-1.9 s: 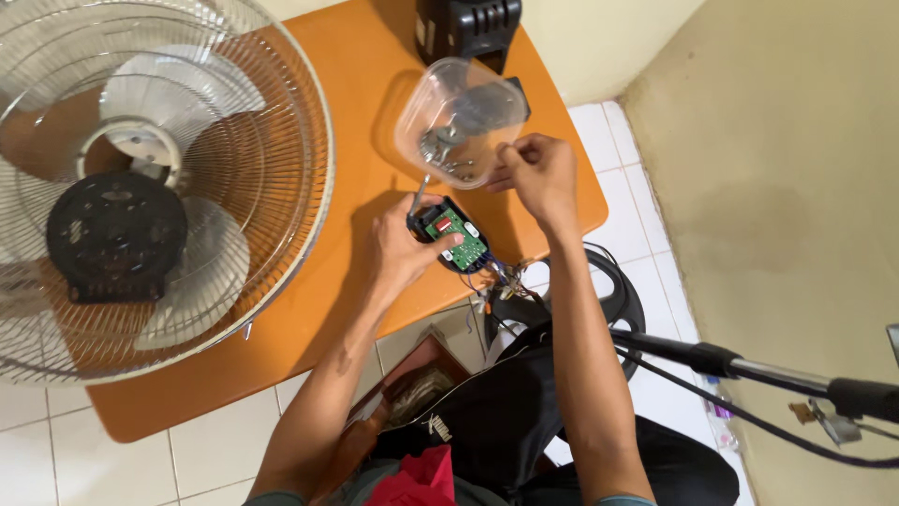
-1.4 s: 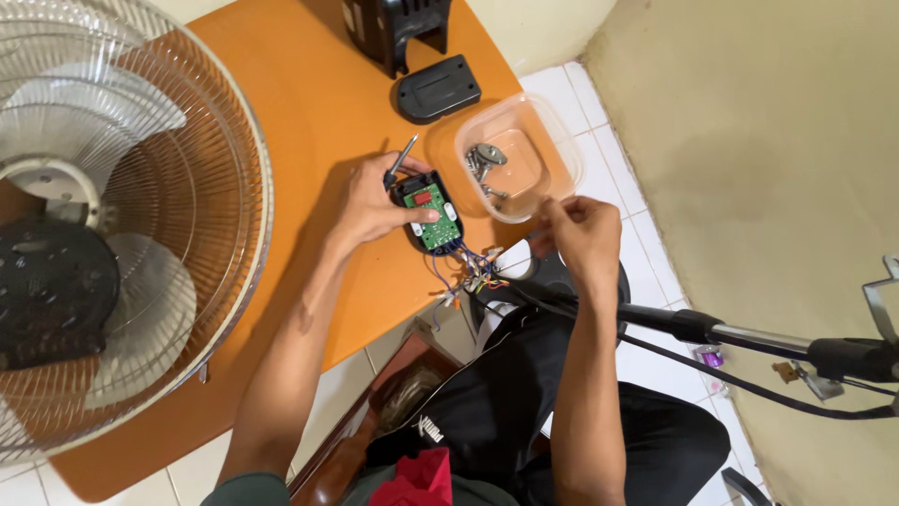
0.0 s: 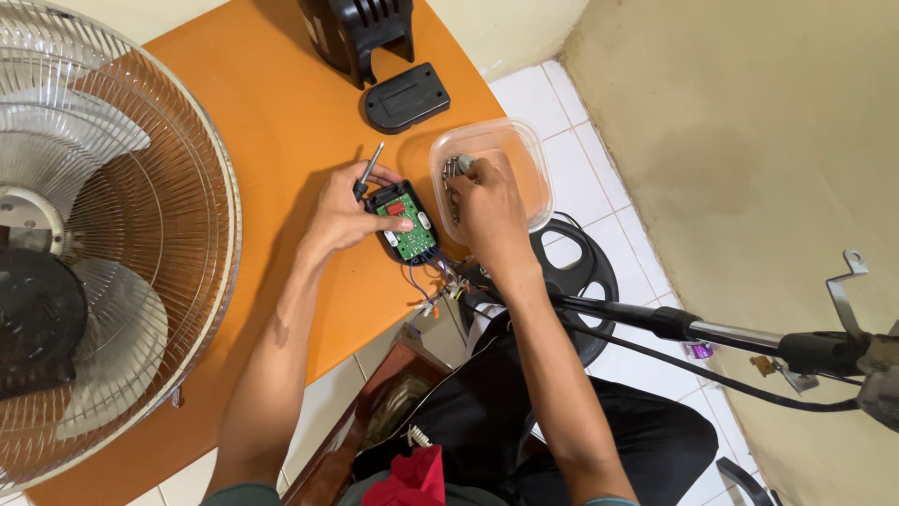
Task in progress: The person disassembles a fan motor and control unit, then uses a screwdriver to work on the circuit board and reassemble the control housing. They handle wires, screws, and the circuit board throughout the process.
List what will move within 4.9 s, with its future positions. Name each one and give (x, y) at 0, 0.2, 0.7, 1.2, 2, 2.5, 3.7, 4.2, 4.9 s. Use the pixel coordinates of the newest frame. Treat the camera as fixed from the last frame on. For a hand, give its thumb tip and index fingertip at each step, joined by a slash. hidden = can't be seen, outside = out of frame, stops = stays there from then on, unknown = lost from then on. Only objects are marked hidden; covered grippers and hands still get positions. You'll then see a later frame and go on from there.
left hand: (408, 227)/(395, 184) (408, 228)/(395, 184) (407, 228)/(395, 186) (407, 227)/(395, 185) (404, 222)/(388, 179) stops
right hand: (458, 199)/(450, 180) (457, 185)/(454, 180) (451, 186)/(447, 177) (473, 172)/(468, 170) (397, 203)/(391, 192) (393, 197)/(388, 183) (407, 201)/(399, 199) (404, 206)/(395, 202) (387, 175)/(386, 169)

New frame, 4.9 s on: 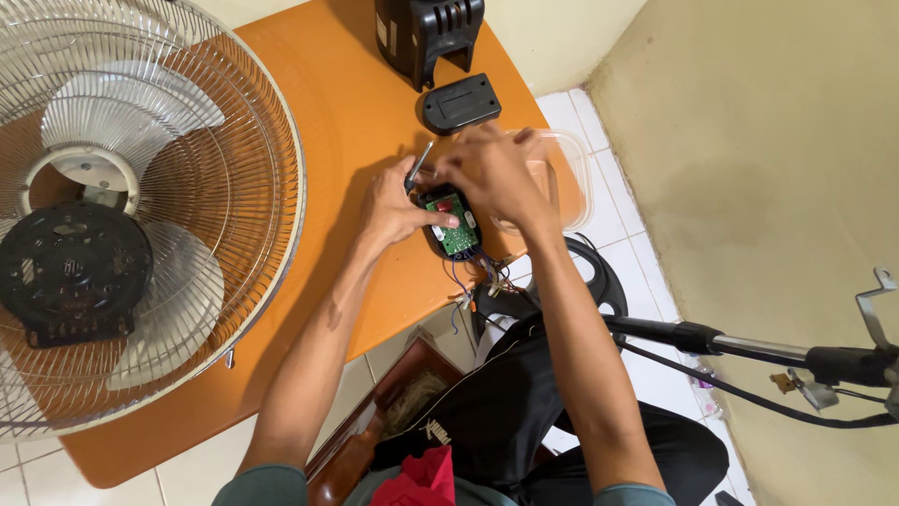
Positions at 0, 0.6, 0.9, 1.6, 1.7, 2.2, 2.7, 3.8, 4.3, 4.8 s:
right hand: (443, 169)/(442, 163) (538, 192)/(526, 176) (518, 203)/(511, 191) (502, 210)/(495, 199) (503, 201)/(499, 193) (507, 194)/(495, 180) (509, 199)/(495, 180) (485, 187)/(490, 182) (461, 209)/(457, 206) (465, 202)/(446, 170)

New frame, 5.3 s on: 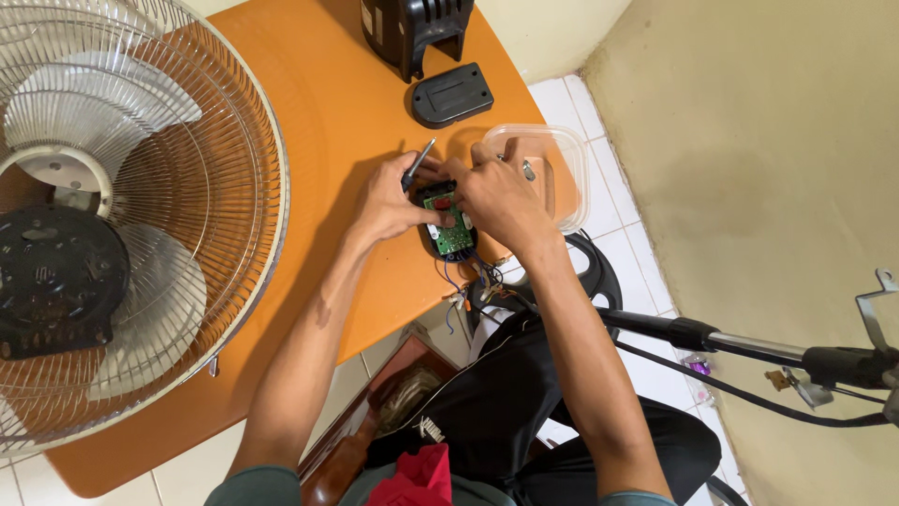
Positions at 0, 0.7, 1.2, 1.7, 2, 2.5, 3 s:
black-handled screwdriver: (414, 167) (416, 167) (415, 166) (419, 166) (463, 140) (513, 222) (497, 227)
left hand: (448, 224)/(439, 173) (447, 225)/(438, 174) (445, 221)/(435, 169) (451, 222)/(427, 155) (456, 225)/(438, 163) (455, 224)/(444, 197) (454, 219)/(453, 208)
right hand: (462, 201)/(454, 175) (465, 192)/(456, 163) (430, 154)/(444, 160) (421, 142)/(439, 161) (500, 102)/(494, 117) (497, 222)/(504, 224) (487, 229)/(491, 214)

